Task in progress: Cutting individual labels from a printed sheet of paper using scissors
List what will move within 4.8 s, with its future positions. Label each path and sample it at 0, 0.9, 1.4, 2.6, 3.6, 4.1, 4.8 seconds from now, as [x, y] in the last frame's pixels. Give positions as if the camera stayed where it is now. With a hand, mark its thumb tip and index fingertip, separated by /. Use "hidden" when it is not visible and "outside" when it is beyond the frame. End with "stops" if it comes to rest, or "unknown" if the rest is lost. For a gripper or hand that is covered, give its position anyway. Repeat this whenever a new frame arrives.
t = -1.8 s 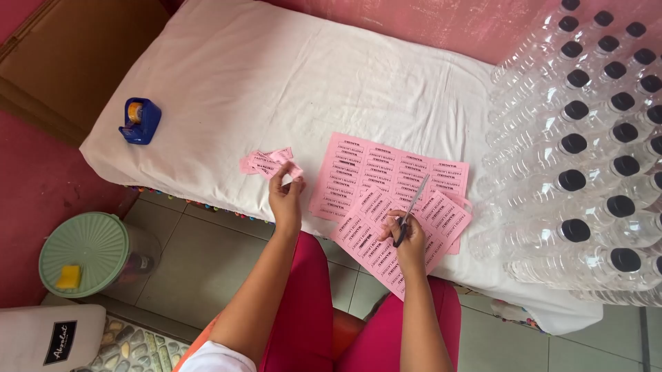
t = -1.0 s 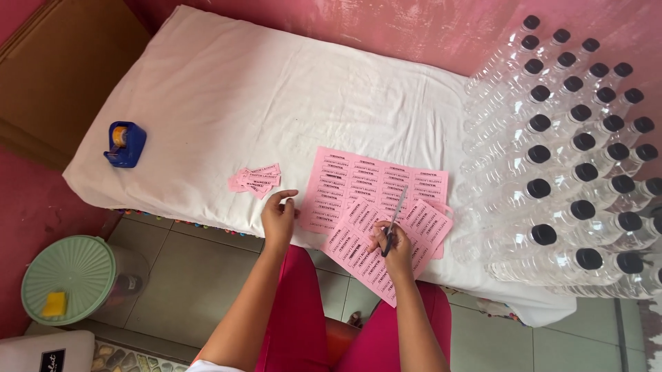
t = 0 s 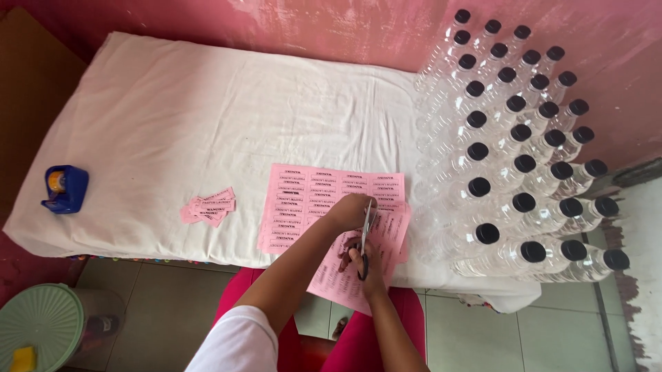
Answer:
black-handled scissors: [364, 242] [341, 278] [349, 269] [356, 270] stops
partly cut pink label sheet: [360, 253] [363, 217] [377, 240] [384, 244] stops
left hand: [372, 214]/[375, 210] [305, 228]/[306, 223] [314, 245]/[313, 253] [317, 256]/[323, 245] stops
right hand: [346, 247]/[343, 245] [328, 297]/[321, 282] [335, 291]/[330, 278] [339, 283]/[340, 281] [343, 281]/[347, 285] stops

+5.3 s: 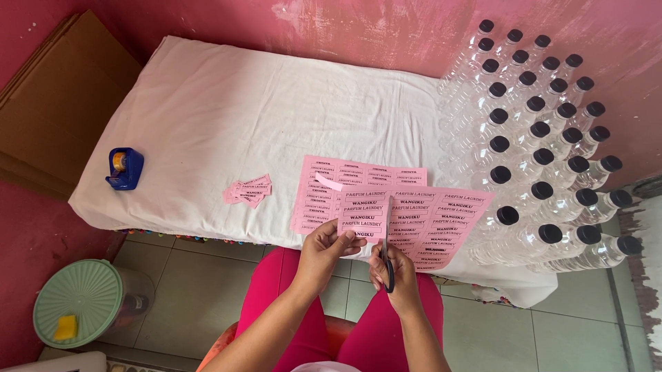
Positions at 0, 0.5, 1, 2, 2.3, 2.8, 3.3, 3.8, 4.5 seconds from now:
black-handled scissors: [386, 247] [384, 249] [384, 251] [384, 252] [385, 253] [385, 252] [385, 251] [379, 255] [368, 265]
partly cut pink label sheet: [413, 223] [411, 226] [410, 227] [410, 229] [411, 229] [412, 229] [412, 229] [410, 236] [383, 234]
left hand: [352, 232]/[357, 224] [350, 236]/[356, 229] [350, 239]/[356, 231] [351, 239]/[357, 230] [352, 240]/[357, 233] [352, 238]/[358, 232] [352, 239]/[358, 232] [342, 227]/[343, 225] [357, 221]/[349, 206]
right hand: [370, 257]/[374, 264] [369, 259]/[372, 266] [368, 262]/[371, 269] [369, 264]/[371, 268] [369, 264]/[371, 268] [369, 263]/[372, 268] [369, 263]/[372, 268] [363, 268]/[366, 272] [350, 281]/[355, 284]

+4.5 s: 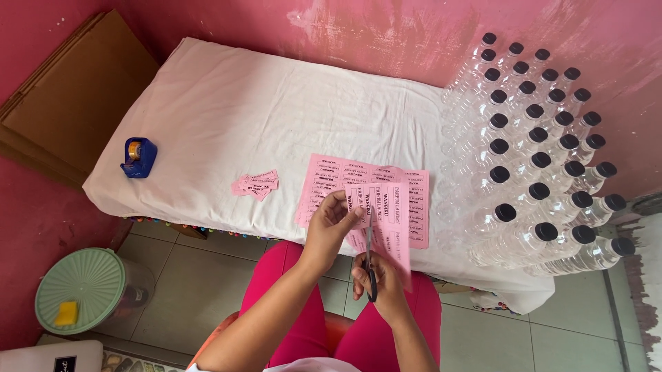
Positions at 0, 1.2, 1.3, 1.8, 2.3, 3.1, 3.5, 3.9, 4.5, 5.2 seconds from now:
left hand: [360, 210]/[353, 197] [368, 224]/[354, 195] stops
right hand: [352, 269]/[356, 273] [358, 271]/[361, 271] [358, 271]/[361, 273] [360, 272]/[362, 274] stops

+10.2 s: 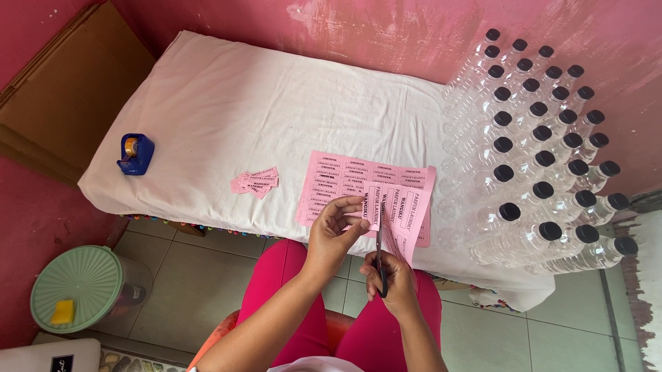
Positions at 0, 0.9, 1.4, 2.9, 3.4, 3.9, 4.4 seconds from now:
black-handled scissors: [380, 247] [385, 250] [385, 250] [385, 246] [386, 245] [399, 232] [403, 228]
left hand: [366, 223]/[360, 199] [373, 233]/[367, 211] [374, 236]/[369, 214] [373, 236]/[368, 215] [373, 234]/[367, 214] [386, 219]/[382, 198] [395, 215]/[391, 196]
right hand: [361, 266]/[365, 269] [367, 264]/[369, 267] [368, 264]/[370, 264] [366, 260]/[370, 264] [368, 254]/[370, 258] [383, 236]/[385, 240] [387, 232]/[390, 236]

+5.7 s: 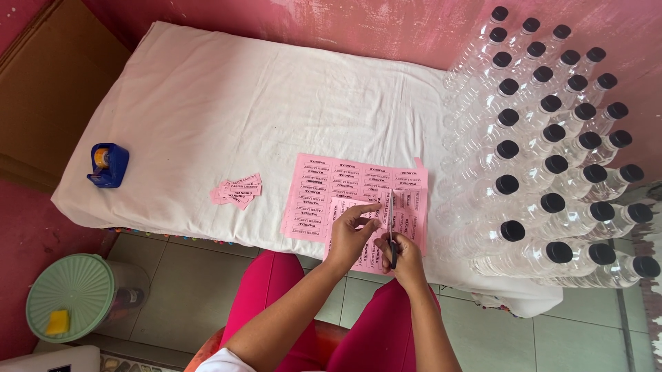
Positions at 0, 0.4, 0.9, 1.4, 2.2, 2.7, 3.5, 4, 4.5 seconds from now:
black-handled scissors: [392, 232] [393, 232] [395, 246] [407, 252] [420, 243] [442, 241] [466, 233] [421, 273] [370, 276]
partly cut pink label sheet: [378, 229] [378, 229] [378, 229] [378, 229] [377, 227] [375, 244] [390, 245] [385, 231] [398, 232]
small cut pink label: [384, 211] [380, 213] [335, 209] [247, 193] stops
left hand: [376, 221]/[379, 204] [375, 221]/[379, 205] [336, 219]/[333, 198] [267, 210]/[249, 193] [331, 259]/[338, 244] [333, 221]/[333, 215] [341, 218]/[342, 216] [332, 213]/[337, 214] [341, 220]/[341, 225]
right hand: [375, 240]/[379, 241] [376, 239]/[381, 242] [373, 251]/[387, 240] [392, 264]/[415, 253] [402, 258]/[421, 244] [407, 248]/[429, 238] [424, 254]/[445, 230] [401, 266]/[404, 243] [356, 294]/[356, 286]

